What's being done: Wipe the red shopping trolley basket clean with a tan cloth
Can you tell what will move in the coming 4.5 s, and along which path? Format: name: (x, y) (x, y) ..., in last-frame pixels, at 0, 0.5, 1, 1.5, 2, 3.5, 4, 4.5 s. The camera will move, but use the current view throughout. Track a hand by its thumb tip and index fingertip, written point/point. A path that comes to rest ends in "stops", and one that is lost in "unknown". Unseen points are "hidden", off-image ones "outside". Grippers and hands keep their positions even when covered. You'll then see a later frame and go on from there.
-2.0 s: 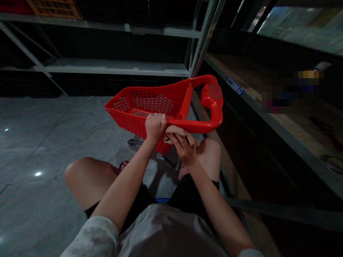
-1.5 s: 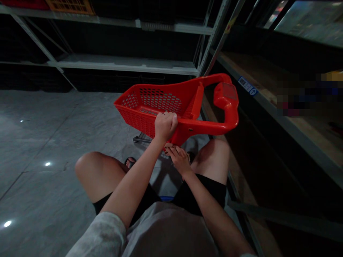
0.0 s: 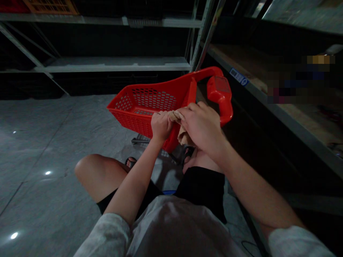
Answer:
red shopping trolley: (169, 106) (170, 108) (174, 107) (177, 104) (175, 106) (169, 108) (168, 108) (171, 112)
tan cloth: (180, 123) (191, 97) (188, 92) (194, 84) (193, 92) (163, 122) (174, 123) (145, 115)
left hand: (172, 115)/(172, 120) (173, 117)/(173, 123) (182, 95)/(180, 85) (191, 80)/(197, 78) (191, 88)/(197, 90) (155, 128)/(163, 118) (173, 125)/(175, 121) (146, 114)/(148, 120)
right hand: (182, 117)/(179, 116) (191, 92)/(189, 96) (185, 87)/(182, 83) (207, 62)/(203, 61) (197, 79)/(195, 76) (176, 102)/(171, 107) (174, 113)/(175, 120) (175, 118)/(177, 123)

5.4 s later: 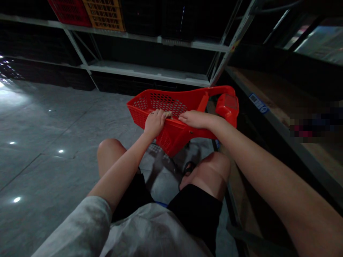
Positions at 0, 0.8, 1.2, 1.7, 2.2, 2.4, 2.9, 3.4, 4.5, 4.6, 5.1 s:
red shopping trolley: (178, 114) (181, 114) (182, 115) (181, 117) (183, 113) (183, 113) stops
tan cloth: (167, 114) (175, 118) (164, 118) (144, 113) (196, 119) (183, 120) (169, 117) (170, 119) (144, 124) (145, 130) (154, 120)
left hand: (166, 114)/(165, 117) (173, 118)/(174, 118) (162, 118)/(162, 118) (142, 115)/(143, 115) (198, 122)/(198, 120) (180, 124)/(180, 120) (168, 118)/(166, 119) (163, 123)/(168, 116) (142, 129)/(143, 123) (145, 136)/(147, 130) (153, 131)/(154, 123)
right hand: (179, 119)/(181, 125) (185, 120)/(188, 127) (195, 119)/(201, 125) (199, 115)/(203, 120) (202, 117)/(205, 121) (206, 117)/(207, 122) (203, 115)/(204, 118) (203, 116)/(202, 121) stops

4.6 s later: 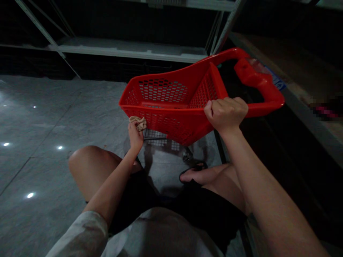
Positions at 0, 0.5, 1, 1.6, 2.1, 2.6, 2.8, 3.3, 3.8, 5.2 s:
red shopping trolley: (183, 99) (186, 98) (185, 98) (186, 97) (185, 100) (185, 101) (184, 101) (186, 99) (194, 91) (190, 83)
tan cloth: (139, 124) (148, 110) (151, 97) (150, 107) (158, 132) (180, 136) (177, 130) (185, 133) (212, 102) (225, 100)
left hand: (140, 130)/(140, 123) (147, 124)/(148, 115) (147, 113)/(147, 102) (148, 116)/(147, 107) (156, 136)/(158, 132) (173, 139)/(178, 138) (170, 136)/(175, 130) (179, 137)/(186, 134) (202, 106)/(209, 100) (177, 95)/(168, 100)
right hand: (209, 103)/(210, 110) (207, 103)/(209, 110) (208, 102)/(210, 111) (208, 103)/(208, 110) (207, 103)/(205, 111) (207, 104)/(204, 109) (206, 104)/(204, 110) (204, 106)/(202, 106) (208, 106)/(206, 98) (214, 104)/(220, 99)

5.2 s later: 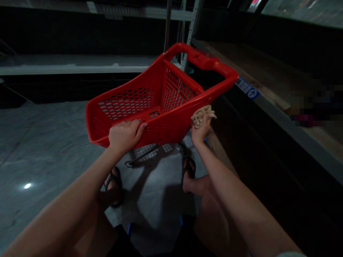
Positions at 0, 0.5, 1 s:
tan cloth: (203, 116) (204, 108) (184, 120)
right hand: (192, 121)/(197, 115) (192, 114)/(200, 104) (180, 121)/(184, 112)

